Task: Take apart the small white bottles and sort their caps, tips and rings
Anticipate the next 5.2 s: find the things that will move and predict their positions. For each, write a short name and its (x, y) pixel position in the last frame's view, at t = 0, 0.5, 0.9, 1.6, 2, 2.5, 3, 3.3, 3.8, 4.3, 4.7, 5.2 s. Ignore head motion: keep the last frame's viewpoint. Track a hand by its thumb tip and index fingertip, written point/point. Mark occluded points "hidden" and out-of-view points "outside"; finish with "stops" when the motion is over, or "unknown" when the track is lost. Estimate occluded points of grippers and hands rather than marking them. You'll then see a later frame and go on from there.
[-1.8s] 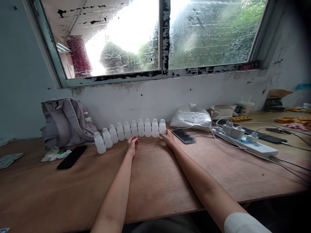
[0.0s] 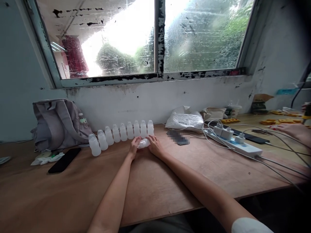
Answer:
small white bottle: (143, 144) (160, 130) stops
small white bottle: (95, 146) (95, 146) (95, 146) (96, 143) (91, 141) (140, 155) (142, 156) (139, 153) (118, 147) (131, 153) (141, 155) (143, 157)
clear bottle cap: (92, 137) (92, 137) (92, 137) (90, 135) (89, 134) (117, 142) (150, 152) (148, 150) (161, 141) (161, 143) stops
white screw ring: hidden hidden hidden hidden hidden hidden hidden hidden (122, 143) (137, 150) hidden hidden
clear bottle tip: hidden hidden hidden hidden hidden hidden hidden hidden (126, 140) (141, 148) hidden hidden
left hand: (141, 138)/(142, 137) (135, 137)/(138, 138) (138, 138)/(138, 139) (105, 140)/(99, 134) (98, 142)/(91, 143) (141, 159)/(140, 149) (145, 162)/(143, 151) (141, 159)/(141, 148) (121, 150)/(117, 144) (133, 157)/(131, 148) (139, 159)/(142, 150) (140, 162)/(142, 151)
right hand: (150, 145)/(146, 138) (157, 136)/(162, 133) (155, 136)/(161, 134) (152, 145)/(150, 146) (151, 146)/(149, 145) (146, 146)/(145, 151) (150, 143)/(152, 152) (148, 143)/(149, 150) (159, 139)/(162, 135) (150, 146)/(149, 140) (146, 161)/(142, 150) (146, 159)/(144, 154)

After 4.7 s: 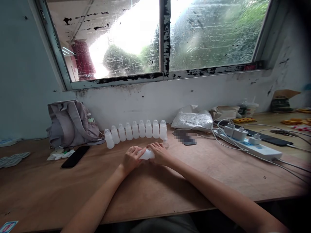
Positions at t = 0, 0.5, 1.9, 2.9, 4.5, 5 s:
small white bottle: (146, 155) (148, 156) (142, 153) (141, 155) (102, 145) (103, 144)
left hand: (144, 158)/(146, 150) (145, 161)/(147, 150) (145, 159)/(143, 147) (144, 159)/(142, 148) (106, 142)/(102, 144) (105, 143)/(93, 140)
right hand: (151, 160)/(147, 149) (151, 159)/(149, 154) (151, 143)/(156, 149) (151, 152)/(148, 148) (153, 148)/(153, 147) (153, 150)/(152, 149)

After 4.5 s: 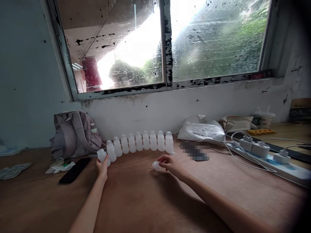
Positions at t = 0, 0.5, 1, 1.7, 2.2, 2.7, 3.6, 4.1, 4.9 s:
white screw ring: (156, 166) (158, 170) (154, 170) (142, 167) (138, 166) (123, 164) stops
clear bottle tip: (160, 164) (159, 166) (155, 166) (145, 166) (147, 162) (149, 160) (146, 160) (146, 160) hidden
small white bottle: (111, 151) (111, 151) (111, 151) (111, 151) (111, 151) (111, 151) (111, 151) (112, 153) (143, 157)
clear bottle cap: (109, 143) (109, 143) (109, 143) (109, 143) (109, 143) (109, 143) (109, 143) (118, 148) (135, 157)
left hand: (107, 155)/(103, 156) (106, 156)/(94, 152) (150, 174)/(148, 161) (145, 170)/(144, 162) (141, 168)/(140, 162) (125, 164)/(123, 160) (125, 163)/(126, 160) (115, 143)/(110, 139) (141, 160)/(133, 151)
right hand: (159, 164)/(158, 162) (158, 166)/(157, 164) (154, 167)/(153, 165) (145, 163)/(144, 164) (150, 162)/(146, 159) (153, 161)/(150, 156) (149, 162)/(147, 163) (150, 163)/(148, 164) (153, 157)/(150, 156)

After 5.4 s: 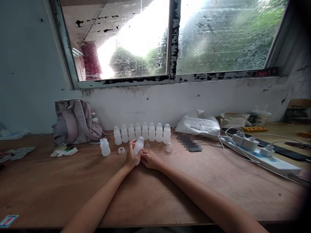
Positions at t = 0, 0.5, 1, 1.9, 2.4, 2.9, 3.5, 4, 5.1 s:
small white bottle: (138, 148) (139, 148) (139, 148) (141, 163) (142, 160) (141, 156) (140, 163) (133, 160) (133, 160)
clear bottle cap: (140, 140) (141, 138) (141, 139) (148, 138) (163, 145) (161, 148) stops
white screw ring: hidden hidden hidden (146, 151) (142, 148) hidden hidden (137, 149) (140, 148)
clear bottle tip: hidden hidden hidden (148, 146) (143, 143) hidden hidden hidden (142, 144)
left hand: (142, 149)/(136, 140) (142, 149)/(139, 145) (144, 154)/(139, 147) (145, 159)/(151, 158) (145, 154)/(148, 151) (147, 157)/(144, 150) (144, 159)/(145, 159) (134, 152)/(142, 153) (136, 148)/(142, 155)
right hand: (142, 159)/(139, 159) (144, 150)/(143, 147) (146, 143)/(143, 141) (150, 132)/(145, 135) (162, 146)/(161, 141) (135, 146)/(136, 142) (135, 148)/(135, 147) (132, 143)/(131, 142) (142, 140)/(146, 143)

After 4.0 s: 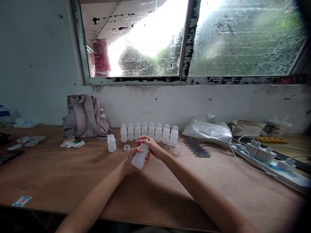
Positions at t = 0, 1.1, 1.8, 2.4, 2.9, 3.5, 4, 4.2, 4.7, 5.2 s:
small white bottle: (140, 158) (140, 158) (146, 160) (143, 159) (143, 158) (122, 134) (119, 138) stops
white screw ring: (144, 148) (148, 147) (151, 148) (151, 148) (152, 143) (154, 140) (152, 156) stops
clear bottle tip: hidden (150, 143) (153, 144) (153, 144) (154, 139) (157, 137) (152, 151) stops
left hand: (142, 150)/(149, 152) (144, 146)/(149, 154) (149, 150)/(153, 152) (145, 147)/(151, 152) (145, 147)/(152, 150) (127, 131)/(120, 128) (123, 135)/(116, 132) (122, 136)/(116, 132) (122, 134)/(115, 129) (120, 126)/(115, 124)
right hand: (141, 141)/(139, 140) (150, 139)/(154, 143) (151, 141)/(151, 141) (152, 144)/(150, 140) (154, 139)/(153, 136) (157, 138)/(157, 135) (153, 151)/(152, 151) (152, 153)/(151, 152) (152, 155)/(150, 154) (152, 157)/(150, 154)

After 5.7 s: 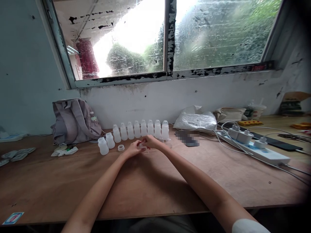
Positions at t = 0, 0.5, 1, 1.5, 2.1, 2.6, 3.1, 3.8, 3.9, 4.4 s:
white screw ring: (142, 146) (137, 149) (128, 147) stops
small white bottle: (117, 134) (117, 134) (117, 134) (117, 134) (119, 133) (137, 145) (142, 150) (141, 149) (141, 149) (139, 155)
clear bottle cap: (115, 127) (115, 127) (115, 127) (115, 127) (125, 131) (134, 135) (141, 137) (144, 132) (144, 132) (149, 128)
left hand: (145, 150)/(144, 143) (139, 152)/(139, 146) (130, 148)/(128, 143) (129, 141)/(128, 134) (121, 125)/(119, 123) (138, 137)/(131, 129) (147, 146)/(144, 142) (143, 144)/(148, 143) (142, 144)/(147, 143) (143, 149)/(147, 146)
right hand: (144, 145)/(142, 145) (146, 144)/(144, 143) (148, 147)/(147, 143) (146, 146)/(147, 142) (145, 143)/(146, 140) (150, 131)/(147, 134) (138, 135)/(139, 135) (142, 128)/(139, 130) (143, 128)/(139, 130) (148, 122)/(147, 124)

